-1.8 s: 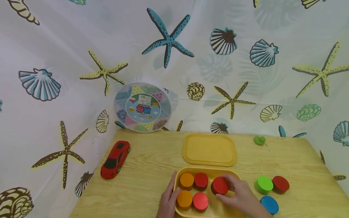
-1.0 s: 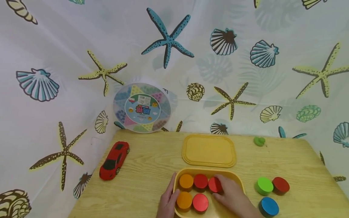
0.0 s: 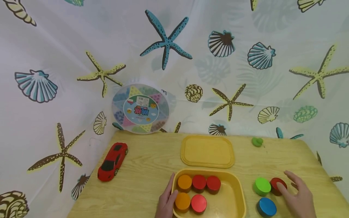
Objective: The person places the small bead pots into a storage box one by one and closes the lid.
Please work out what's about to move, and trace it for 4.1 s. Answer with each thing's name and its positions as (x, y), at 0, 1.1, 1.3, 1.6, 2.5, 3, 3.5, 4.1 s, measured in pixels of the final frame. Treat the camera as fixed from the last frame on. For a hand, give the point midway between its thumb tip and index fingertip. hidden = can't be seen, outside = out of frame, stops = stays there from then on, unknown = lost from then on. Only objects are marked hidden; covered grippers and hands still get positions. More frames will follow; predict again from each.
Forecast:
red bead pot: (278, 186) (282, 185) (286, 182) (281, 179) (224, 193) (216, 202) (215, 205) (214, 207)
right hand: (259, 168) (261, 174) (265, 172) (260, 170) (206, 182) (199, 193) (200, 198) (199, 193)

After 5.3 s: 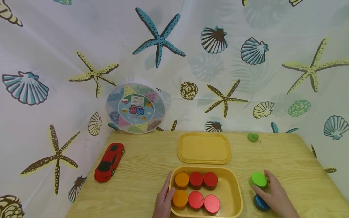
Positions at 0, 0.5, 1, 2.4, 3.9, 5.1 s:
green bead pot: (258, 180) (259, 179) (260, 178) (229, 180) (224, 182) (224, 182)
right hand: (240, 169) (240, 169) (240, 169) (211, 171) (209, 175) (245, 186)

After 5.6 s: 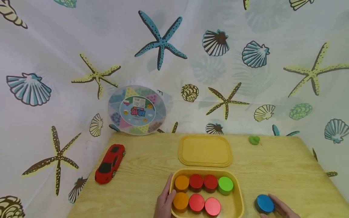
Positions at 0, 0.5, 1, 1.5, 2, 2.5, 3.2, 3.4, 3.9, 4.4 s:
blue bead pot: (264, 204) (264, 204) (263, 201) (256, 195) (236, 198) (231, 198) (229, 203) stops
left hand: (165, 172) (165, 172) (165, 172) (165, 172) (165, 171) (165, 172) (165, 172) (165, 172) (162, 166) (163, 142)
right hand: (247, 192) (245, 191) (243, 188) (236, 181) (217, 185) (211, 189) (211, 196) (211, 191) (226, 157) (220, 146)

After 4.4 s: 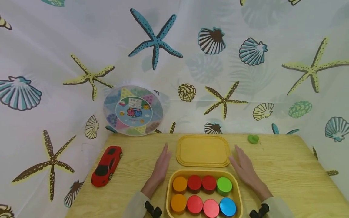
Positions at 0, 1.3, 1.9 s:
yellow box lid: (203, 151) (202, 141) hidden
left hand: (160, 143) (167, 133) unknown
right hand: (218, 146) (216, 133) unknown

